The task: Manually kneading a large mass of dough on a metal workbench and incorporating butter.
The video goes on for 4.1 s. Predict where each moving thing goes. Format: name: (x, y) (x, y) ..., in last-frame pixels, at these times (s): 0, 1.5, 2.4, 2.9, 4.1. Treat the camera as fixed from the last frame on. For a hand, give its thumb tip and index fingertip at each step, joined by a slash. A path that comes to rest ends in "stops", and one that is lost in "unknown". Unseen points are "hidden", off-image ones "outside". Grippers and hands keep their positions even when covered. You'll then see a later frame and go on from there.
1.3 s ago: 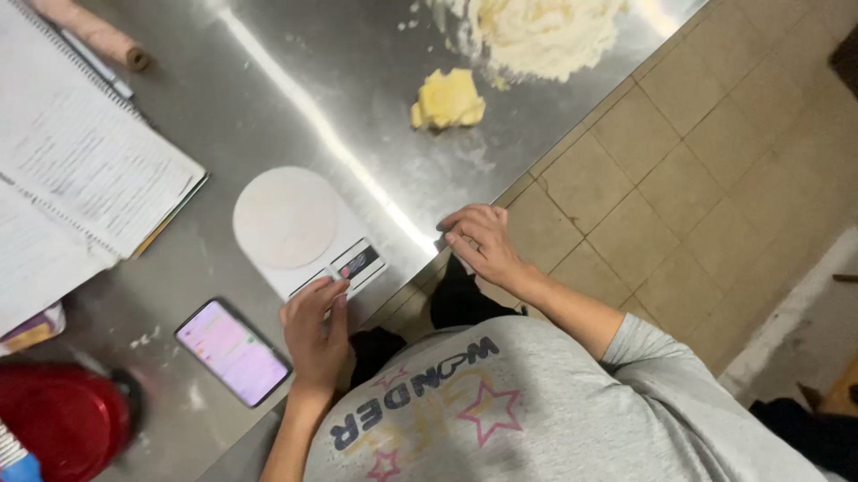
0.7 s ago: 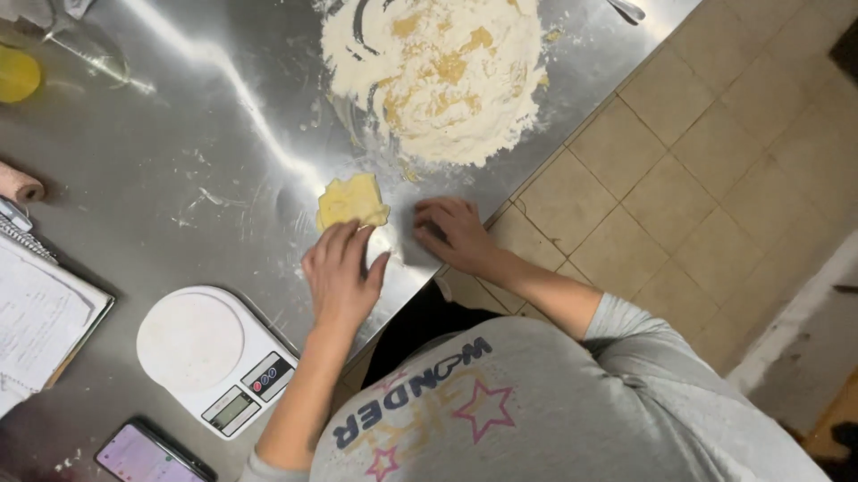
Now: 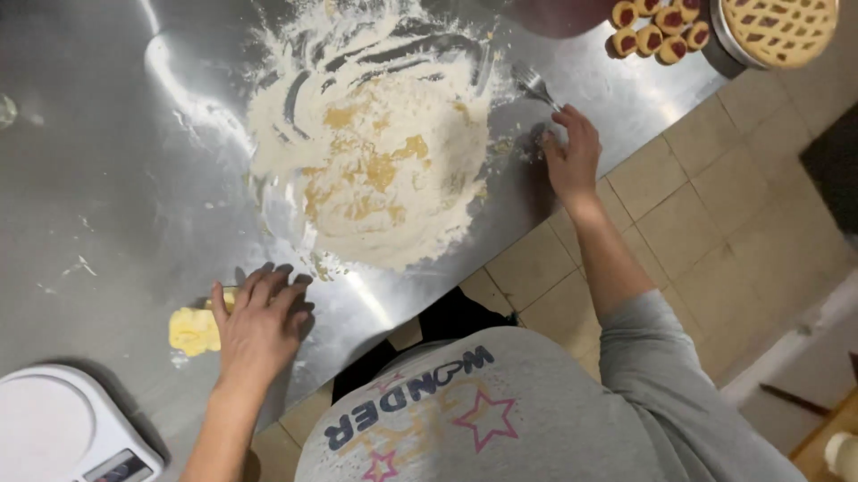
flour and dough mass: (379, 163) (362, 184) (368, 184) (371, 174) (388, 177)
yellow butter chunks: (201, 325) (181, 337) stops
left hand: (305, 317)/(301, 292) (294, 277)/(249, 267) (365, 252)/(346, 222) (294, 227)/(289, 224) (250, 87)/(283, 79)
right hand: (546, 132)/(554, 114) (477, 136)/(475, 109) (376, 222)/(372, 188) (436, 108)/(431, 125) outside

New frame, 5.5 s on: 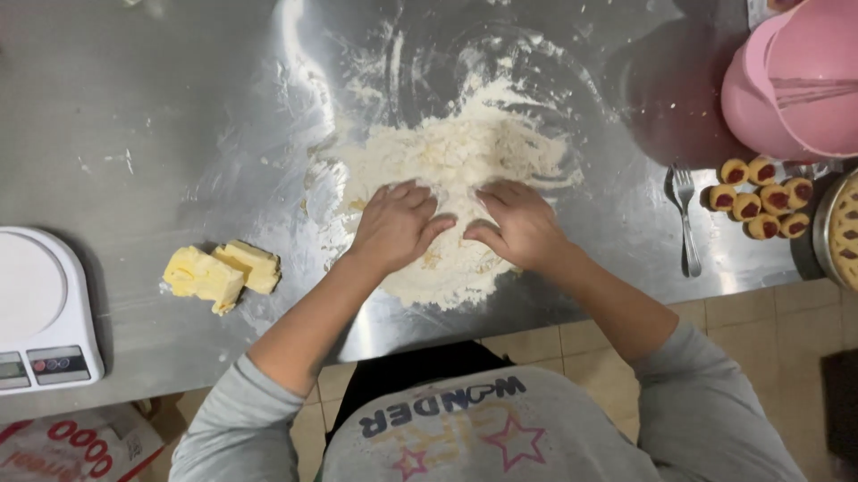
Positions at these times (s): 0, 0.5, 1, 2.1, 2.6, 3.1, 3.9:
flour and dough mass: (452, 201) (446, 200) (445, 201) (463, 209) (463, 221) (464, 187) (466, 189)
left hand: (450, 224)/(436, 204) (367, 179)/(347, 163) (361, 113)/(386, 111) (422, 142)/(420, 120) (428, 146)/(429, 129) (454, 190)/(455, 184) (435, 212)/(439, 189)
right hand: (465, 235)/(478, 193) (592, 146)/(586, 129) (487, 111)/(454, 124) (438, 236)/(444, 209) (553, 205)/(549, 199) (467, 187)/(474, 164) (507, 199)/(506, 204)

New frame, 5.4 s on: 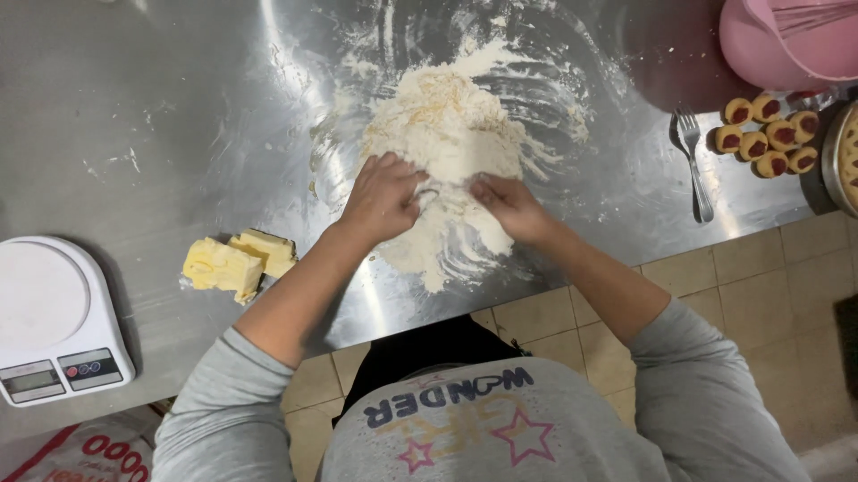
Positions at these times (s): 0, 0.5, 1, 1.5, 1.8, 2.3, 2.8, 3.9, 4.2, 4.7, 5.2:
flour and dough mass: (442, 158) (447, 156) (453, 149) (462, 144) (454, 151) (461, 146) (468, 153) (456, 136) (449, 147) (424, 169) (437, 163)
left hand: (416, 202)/(428, 182) (434, 186)/(444, 168) (429, 209)/(435, 189) (404, 167)/(393, 143) (382, 161)/(369, 125) (437, 128)/(425, 105) (435, 177)/(442, 147) (408, 232)/(401, 200) (375, 194)/(360, 164) (355, 86)/(367, 82) (392, 179)/(393, 164)
right hand: (474, 185)/(466, 192) (452, 201)/(478, 184) (457, 236)/(478, 203) (573, 195)/(572, 164) (534, 181)/(552, 158) (451, 129)/(455, 131) (489, 159)/(486, 159) (584, 137)/(581, 121) (547, 67)/(548, 50) (402, 112)/(399, 114) (473, 176)/(475, 180)

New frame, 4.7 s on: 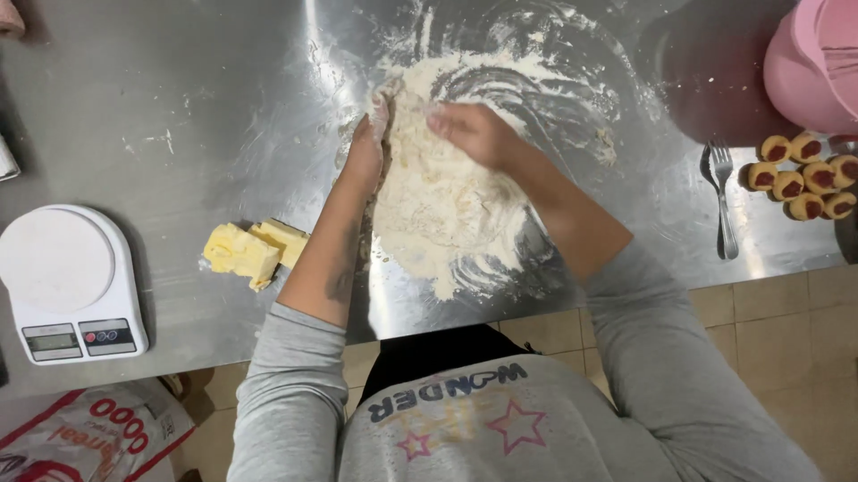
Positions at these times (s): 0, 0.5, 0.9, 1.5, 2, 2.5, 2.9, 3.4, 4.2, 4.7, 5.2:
flour and dough mass: (442, 181) (456, 174) (460, 167) (477, 159) (490, 159) (476, 158) (468, 150) (459, 140) (472, 150) (479, 166) (465, 184)
left hand: (383, 95)/(395, 91) (411, 187)/(412, 172) (411, 190)/(410, 173) (395, 207)/(402, 182) (403, 186)/(405, 174) (412, 180)/(411, 171) (426, 164)/(437, 149) (446, 183)/(443, 179) (432, 221)/(433, 200) (413, 134)/(403, 126) (419, 76)/(426, 80)
right hand: (426, 123)/(423, 125) (490, 191)/(493, 195) (505, 183)/(513, 179) (520, 277)/(520, 276) (430, 295)/(443, 285) (398, 227)/(409, 219) (506, 118)/(483, 108) (472, 194)/(471, 195) (482, 220)/(492, 207) (583, 118)/(580, 106) (483, 117)/(478, 102)

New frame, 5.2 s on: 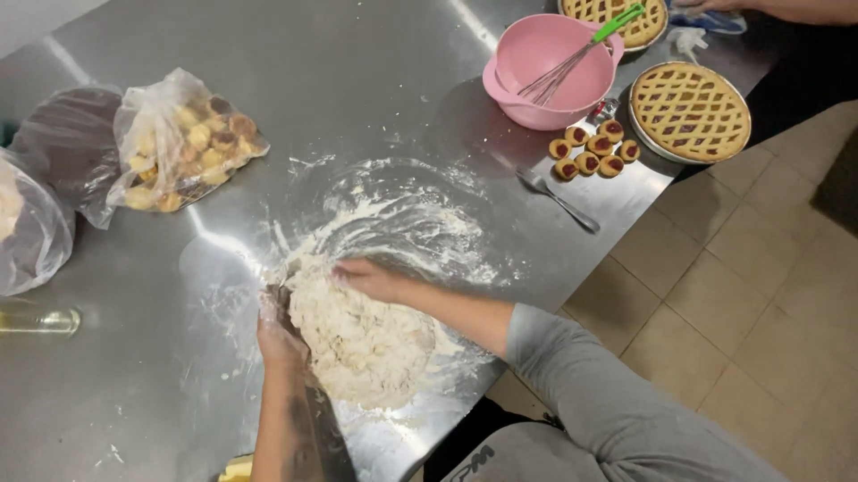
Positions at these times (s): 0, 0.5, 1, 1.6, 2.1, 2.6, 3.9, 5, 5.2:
flour and dough mass: (362, 335) (364, 331) (355, 316) (361, 303) (353, 325) (342, 330) (332, 313) (320, 309) (319, 301)
left hand: (263, 292)/(277, 283) (330, 350)/(329, 324) (342, 346)/(331, 322) (332, 325)/(315, 317) (311, 321)/(295, 309) (319, 350)/(297, 329) (344, 360)/(337, 351) (322, 335)/(315, 320) (322, 326)/(318, 325)
right hand: (335, 280)/(326, 270) (380, 349)/(394, 351) (391, 312)/(406, 317) (412, 276)/(416, 238) (339, 333)/(324, 302) (331, 313)/(313, 294) (370, 335)/(365, 323) (341, 289)/(331, 297) (340, 298)/(330, 294)

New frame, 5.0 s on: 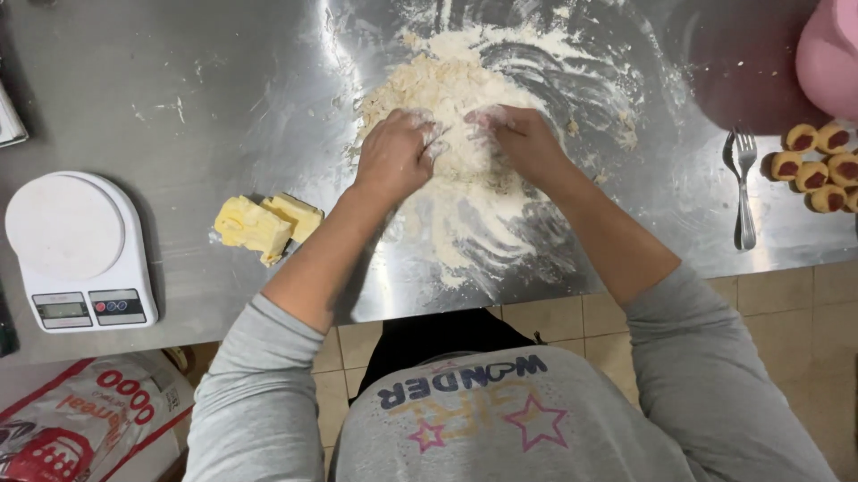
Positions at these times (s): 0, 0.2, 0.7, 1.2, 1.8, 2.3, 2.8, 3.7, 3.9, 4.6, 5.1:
flour and dough mass: (453, 127) (451, 119) (465, 115) (469, 102) (469, 121) (468, 119) (435, 127) (449, 146) (452, 158) (454, 179) (489, 184)
left hand: (432, 153)/(434, 135) (431, 146)/(427, 142) (451, 142)/(446, 137) (451, 174)/(443, 166) (432, 230)/(431, 207) (417, 91)/(387, 56) (412, 62)/(397, 45) (409, 133)/(405, 76) (414, 138)/(413, 113) (380, 134)/(352, 102) (449, 167)/(459, 144)
right hand: (492, 123)/(473, 123) (482, 132)/(469, 120) (474, 148)/(485, 126) (470, 184)/(481, 150) (529, 195)/(554, 167) (542, 83)/(558, 58) (508, 135)/(497, 107) (476, 103)/(489, 133) (514, 133)/(495, 134) (434, 136)/(425, 129) (561, 57)/(534, 43)

